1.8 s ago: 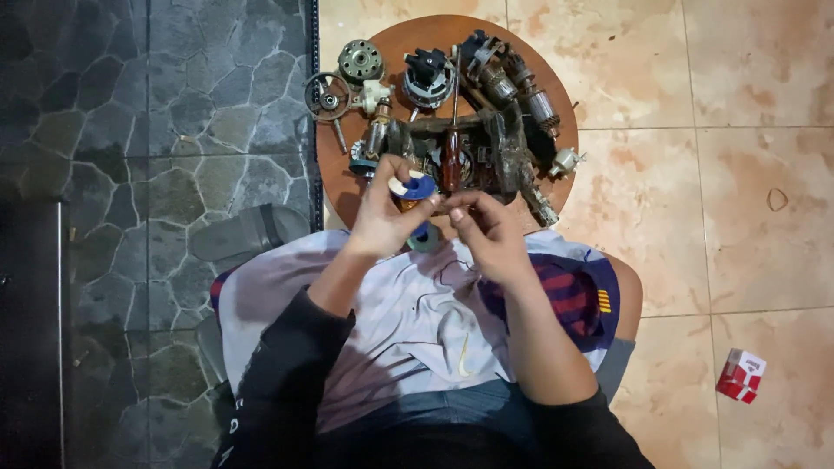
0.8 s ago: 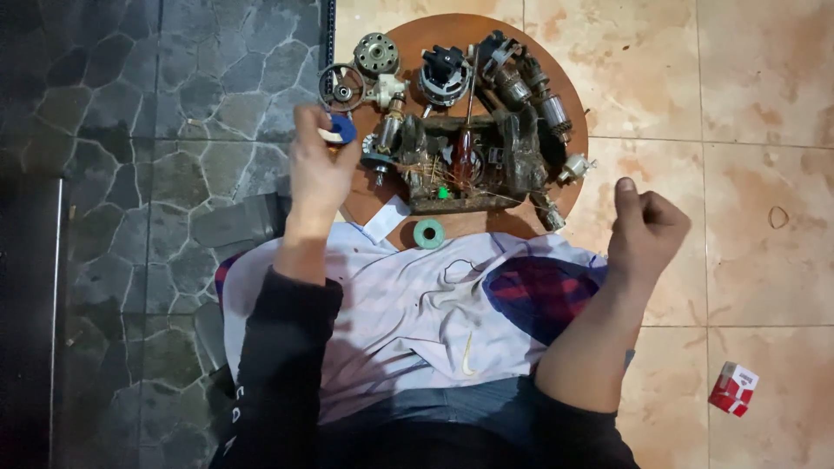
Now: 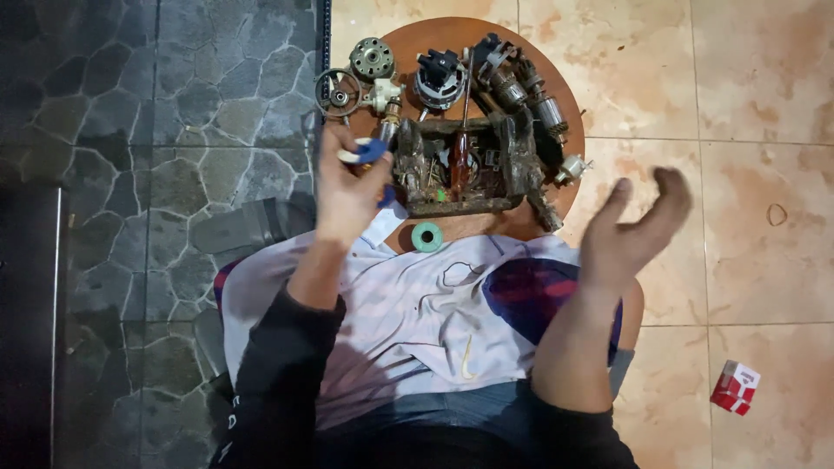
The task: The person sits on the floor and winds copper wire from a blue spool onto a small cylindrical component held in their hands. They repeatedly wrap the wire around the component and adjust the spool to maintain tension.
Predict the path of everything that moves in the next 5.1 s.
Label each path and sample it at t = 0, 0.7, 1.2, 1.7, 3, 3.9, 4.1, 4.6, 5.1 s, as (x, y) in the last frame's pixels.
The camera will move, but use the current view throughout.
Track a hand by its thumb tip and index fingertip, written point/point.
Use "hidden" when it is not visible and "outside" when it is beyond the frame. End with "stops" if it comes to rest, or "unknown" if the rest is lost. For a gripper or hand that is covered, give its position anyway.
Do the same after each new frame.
blue spool of copper wire: (367, 163) (397, 173) (409, 181) (432, 200) (403, 175) (412, 188) (412, 192) (414, 214) (375, 206)
length of thin copper wire: (470, 195) (437, 214) (444, 204) hidden (435, 215) (463, 213) (469, 215) (470, 222) (483, 209)
left hand: (386, 155)/(360, 150) (406, 168)/(383, 162) (424, 180)/(400, 169) (442, 193)/(423, 175) (415, 178)/(392, 166) (418, 191)/(401, 175) (416, 194)/(400, 176) (436, 207)/(413, 182) (403, 196)/(384, 166)
right hand: (628, 178)/(666, 167) (464, 226)/(460, 230) (464, 208)/(489, 208) (455, 212)/(453, 199) (451, 244)/(454, 230) (496, 203)/(507, 235) (516, 211)/(518, 250) (527, 208)/(522, 248) (571, 195)/(579, 229)

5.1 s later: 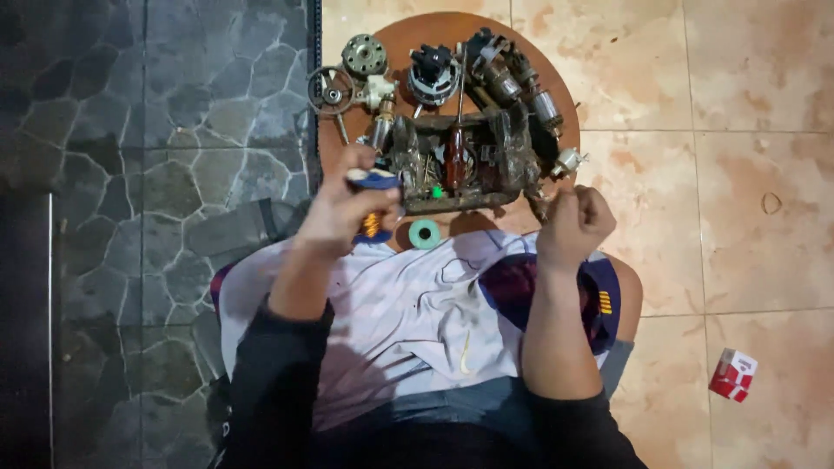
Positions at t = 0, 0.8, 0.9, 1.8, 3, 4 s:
blue spool of copper wire: (371, 206) (428, 214) (436, 222) (429, 232) stops
length of thin copper wire: (480, 207) (507, 205) (510, 203) hidden (455, 158) (453, 225)
left hand: (399, 195)/(380, 165) (420, 209)/(415, 181) (422, 220)/(422, 195) (426, 251)/(432, 208) (351, 125)/(346, 122) (410, 160)/(390, 196)
right hand: (567, 192)/(574, 226) (565, 186)/(576, 223) (552, 187)/(563, 222) (636, 206)/(646, 233) (566, 177)/(553, 183) (512, 216)/(501, 229)

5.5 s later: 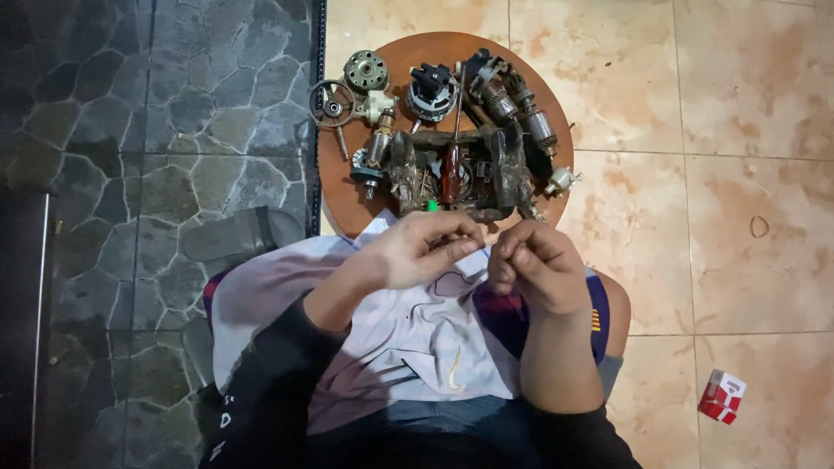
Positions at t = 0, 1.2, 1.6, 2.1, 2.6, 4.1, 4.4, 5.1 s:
length of thin copper wire: (487, 242) (507, 219) (485, 239) (464, 221) (466, 221) (478, 205) (476, 214) (482, 226)
left hand: (474, 248)/(481, 244) (461, 239)/(458, 235) (459, 223)/(456, 227) (435, 190)/(437, 187) (473, 263)/(460, 204) (475, 232)/(479, 227) (452, 212)/(468, 205) (482, 236)/(474, 237)
right hand: (515, 253)/(503, 257) (566, 218)/(550, 215) (574, 285)/(561, 272) (513, 212)/(492, 215) (490, 224)/(478, 226) (486, 197)/(474, 194) (489, 221)/(480, 241) (524, 204)/(502, 220)

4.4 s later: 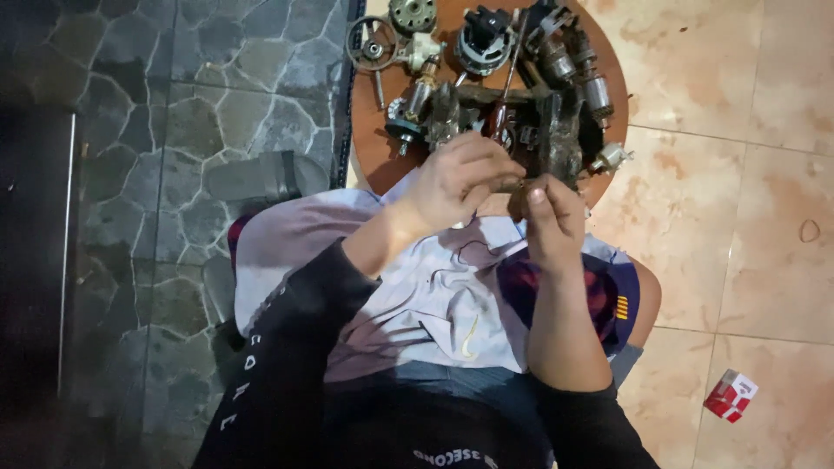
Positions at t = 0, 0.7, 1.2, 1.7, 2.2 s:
length of thin copper wire: (524, 181) (527, 194) (534, 222) (519, 183) (527, 203)
left hand: (501, 176)/(519, 170) (524, 205)/(515, 206) (537, 232)/(529, 227) (512, 189)/(523, 183) (520, 208)/(520, 206)
right hand: (537, 190)/(521, 210) (578, 175)/(550, 191) (645, 186)/(603, 211) (535, 172)/(516, 180) (583, 161)/(572, 194)

